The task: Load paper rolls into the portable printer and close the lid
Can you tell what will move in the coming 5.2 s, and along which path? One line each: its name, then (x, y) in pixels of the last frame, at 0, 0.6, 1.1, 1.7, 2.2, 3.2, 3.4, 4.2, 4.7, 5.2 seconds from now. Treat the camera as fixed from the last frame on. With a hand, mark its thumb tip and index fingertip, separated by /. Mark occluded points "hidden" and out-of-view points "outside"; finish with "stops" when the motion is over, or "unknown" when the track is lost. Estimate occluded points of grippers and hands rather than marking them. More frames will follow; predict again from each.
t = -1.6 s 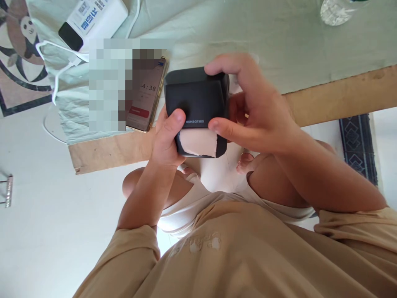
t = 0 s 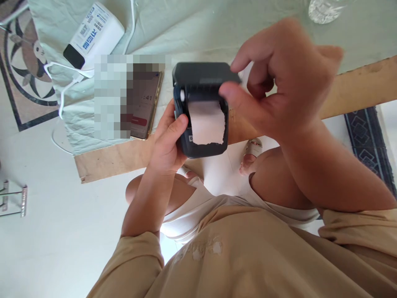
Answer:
black portable printer: (202, 116) (208, 128) (203, 121) (196, 116) (201, 120) (204, 124) (203, 124) (207, 120) stops
white paper roll with wide black core: (205, 118) (211, 119) (237, 90) (287, 35) stops
white paper roll with narrow core: (235, 77) (235, 77) (235, 77) (235, 77) (238, 79) (213, 102) (208, 111) (210, 124) (212, 144) (211, 144)
left hand: (181, 105)/(196, 98) (193, 116)/(200, 101) (182, 110)/(196, 105) (169, 107)/(186, 112) (177, 111)/(192, 104) (189, 111)/(198, 106) (189, 111)/(198, 108) (210, 146)/(175, 80) (208, 151)/(183, 79) (211, 153)/(180, 81)
right hand: (224, 86)/(227, 79) (218, 123)/(209, 103) unknown

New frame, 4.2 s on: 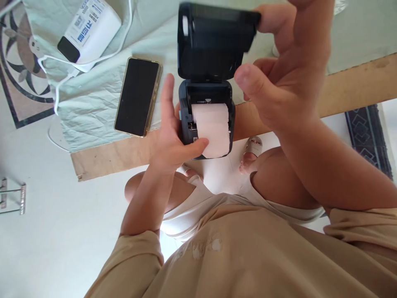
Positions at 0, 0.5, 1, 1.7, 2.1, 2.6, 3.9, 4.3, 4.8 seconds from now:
black portable printer: (207, 116) (207, 113) (206, 113) (205, 114) (204, 110) (202, 107) (192, 101) (197, 106) (197, 108)
white paper roll with narrow core: (210, 120) (212, 141) (212, 141) (210, 141) (208, 138) (203, 136) (251, 61) (242, 69) (240, 79)
left hand: (210, 143)/(174, 73) (209, 148)/(182, 71) (211, 150)/(179, 74) (198, 117)/(184, 79) (168, 94)/(197, 94) (165, 95)/(188, 101) (170, 101)/(179, 99) (174, 104)/(185, 92) unknown
right hand: (236, 68)/(239, 11) (220, 127)/(215, 116) (218, 121)/(209, 67) (215, 121)/(208, 81) (214, 119)/(207, 72) unknown

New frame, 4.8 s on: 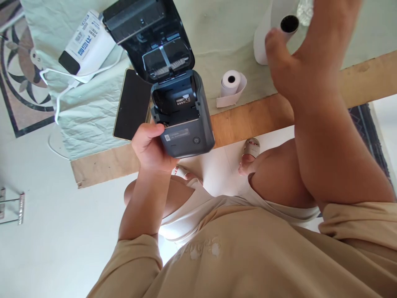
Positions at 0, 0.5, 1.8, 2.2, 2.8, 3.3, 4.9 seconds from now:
black portable printer: (191, 115) (192, 116) (192, 116) (192, 116) (194, 118) (196, 122) (194, 120)
white paper roll with wide black core: (276, 35) (280, 21) (277, 24) (262, 47) (236, 60) (198, 95) (198, 124)
right hand: (264, 47)/outside (275, 45)/outside (298, 17)/outside (268, 45)/(273, 7) (214, 93)/(206, 67) (206, 106)/(186, 76) unknown

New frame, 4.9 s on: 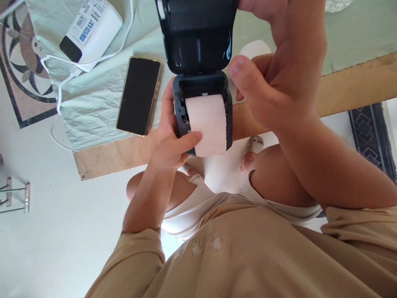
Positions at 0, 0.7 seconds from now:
white paper roll with wide black core: (207, 116) (200, 140)
left hand: (205, 131)/(180, 79) (180, 109)/(184, 88)

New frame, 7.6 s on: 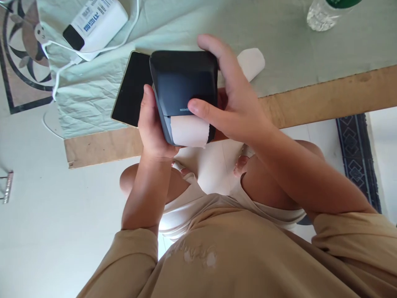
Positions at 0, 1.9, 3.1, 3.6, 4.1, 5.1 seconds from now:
white paper roll with wide black core: (189, 131) (311, 21) (288, 37) stops
white paper roll with narrow core: (250, 64) (250, 64) (238, 90) (243, 74) (240, 72) (233, 66)
left hand: (141, 77)/(185, 85) (149, 81)/(183, 86) (153, 86)/(183, 81) (151, 85)/(180, 83) stops
right hand: (195, 105)/(189, 46) (284, 34)/(281, 26) (246, 86)/(238, 81) (244, 94)/(251, 70) unknown

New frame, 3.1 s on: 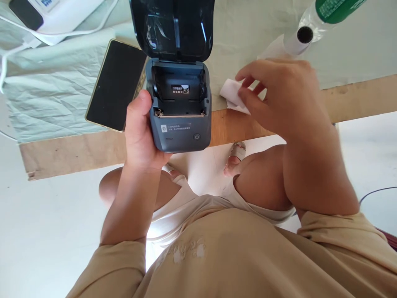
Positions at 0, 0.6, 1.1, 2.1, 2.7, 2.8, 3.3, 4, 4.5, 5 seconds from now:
black portable printer: (179, 104) (179, 105) (177, 106) (177, 106) (177, 107) (177, 106) (177, 105) (182, 114) (178, 109) (171, 98)
white paper roll with narrow core: (236, 94) (244, 80) (242, 78) (236, 72) (227, 84) (227, 83) (241, 50) (185, 93) (176, 98) (167, 100)
left hand: (141, 85)/(179, 82) (139, 85)/(177, 85) (138, 85)/(176, 83) (139, 83)/(175, 85) (137, 75)/(178, 88) (137, 77)/(177, 86) (138, 82)/(174, 88) (148, 90)/(176, 99) (155, 102)/(167, 105) (163, 102)/(166, 107)
right hand: (244, 91)/(235, 85) (243, 101)/(253, 77) unknown

